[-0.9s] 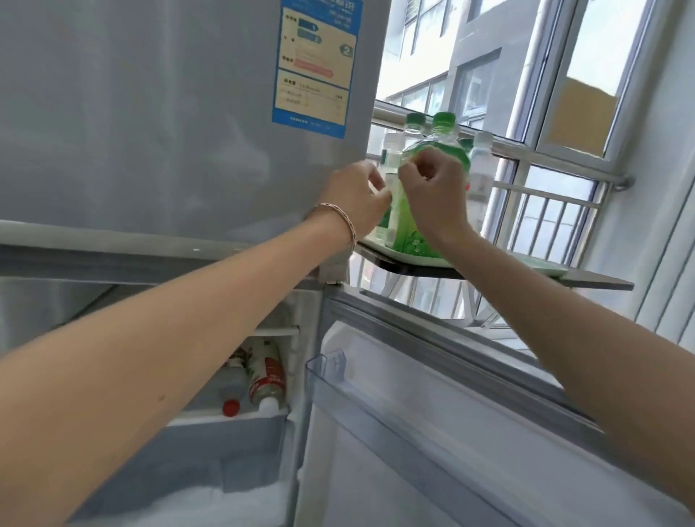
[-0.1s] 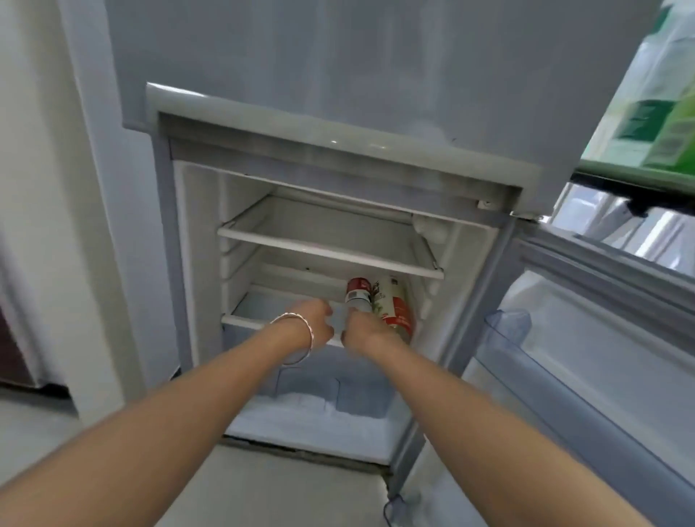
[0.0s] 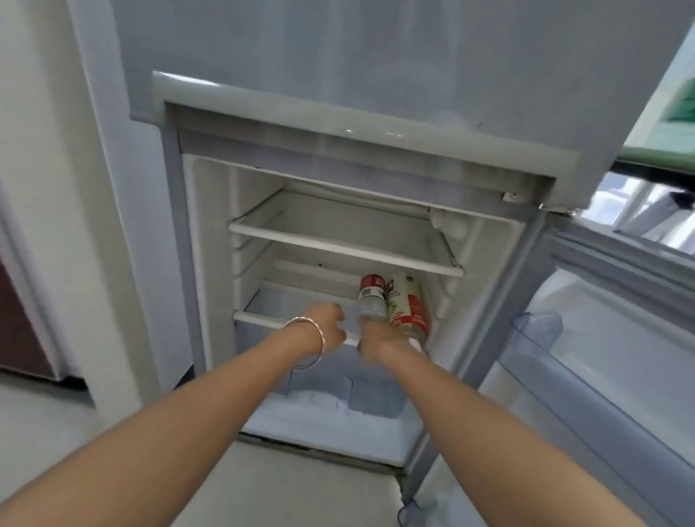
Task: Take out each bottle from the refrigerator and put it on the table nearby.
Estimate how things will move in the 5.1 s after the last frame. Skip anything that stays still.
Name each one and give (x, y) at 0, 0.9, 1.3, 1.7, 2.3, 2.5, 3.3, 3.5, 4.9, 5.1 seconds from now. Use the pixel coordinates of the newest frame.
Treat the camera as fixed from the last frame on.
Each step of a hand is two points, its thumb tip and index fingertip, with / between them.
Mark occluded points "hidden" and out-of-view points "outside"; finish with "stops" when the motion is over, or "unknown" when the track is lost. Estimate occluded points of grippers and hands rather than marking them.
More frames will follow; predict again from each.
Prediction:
clear water bottle with red cap and label: (372, 305) (374, 326) (506, 228) outside outside outside outside stops
grape tea bottle with white cap: (407, 309) (407, 309) (407, 309) (407, 309) (407, 309) (407, 309) (407, 309) (407, 309) (424, 329) (488, 282)
left hand: (339, 333)/(340, 316) (384, 340)/(380, 293) (578, 196)/(537, 126) unknown
right hand: (368, 344)/(364, 329) (371, 285)/(379, 269) (539, 57)/(561, 62) outside outside outside (443, 184)/(443, 186) (358, 278)/(362, 276) (404, 228)/(434, 225) (488, 90)/(524, 119)

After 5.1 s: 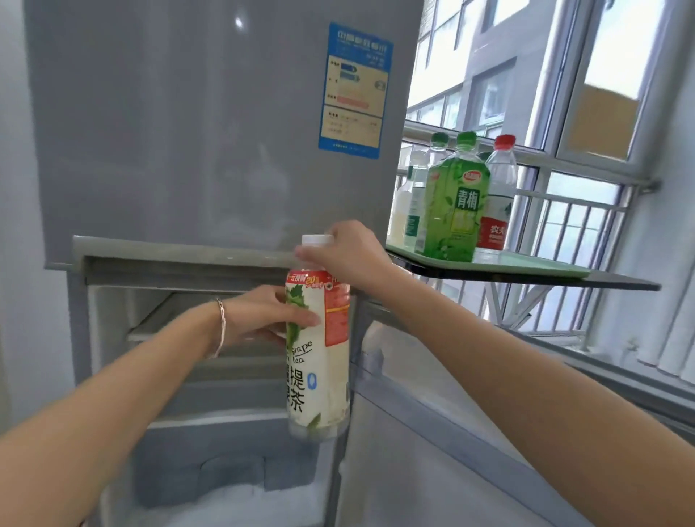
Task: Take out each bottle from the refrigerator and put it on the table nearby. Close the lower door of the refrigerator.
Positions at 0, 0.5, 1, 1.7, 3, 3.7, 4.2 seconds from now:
grape tea bottle with white cap: (318, 341) (450, 176) (586, 171) (542, 200) (522, 185) stops
grey lower refrigerator door: (505, 435) (505, 435) (505, 435) (505, 435) (504, 519) (233, 472) (224, 431)
left hand: (322, 330)/(320, 320) (464, 145)/(442, 167) (584, 183)/(572, 193) (562, 227)/(545, 238) (465, 333)/(471, 337) (271, 317)/(292, 289) (203, 347)/(199, 282)
right hand: (299, 250)/(320, 258) (438, 237)/(428, 216) (539, 213)/(551, 203) (525, 242)/(520, 243) (502, 359)/(480, 347) (280, 354)/(287, 320) (192, 350)/(235, 288)

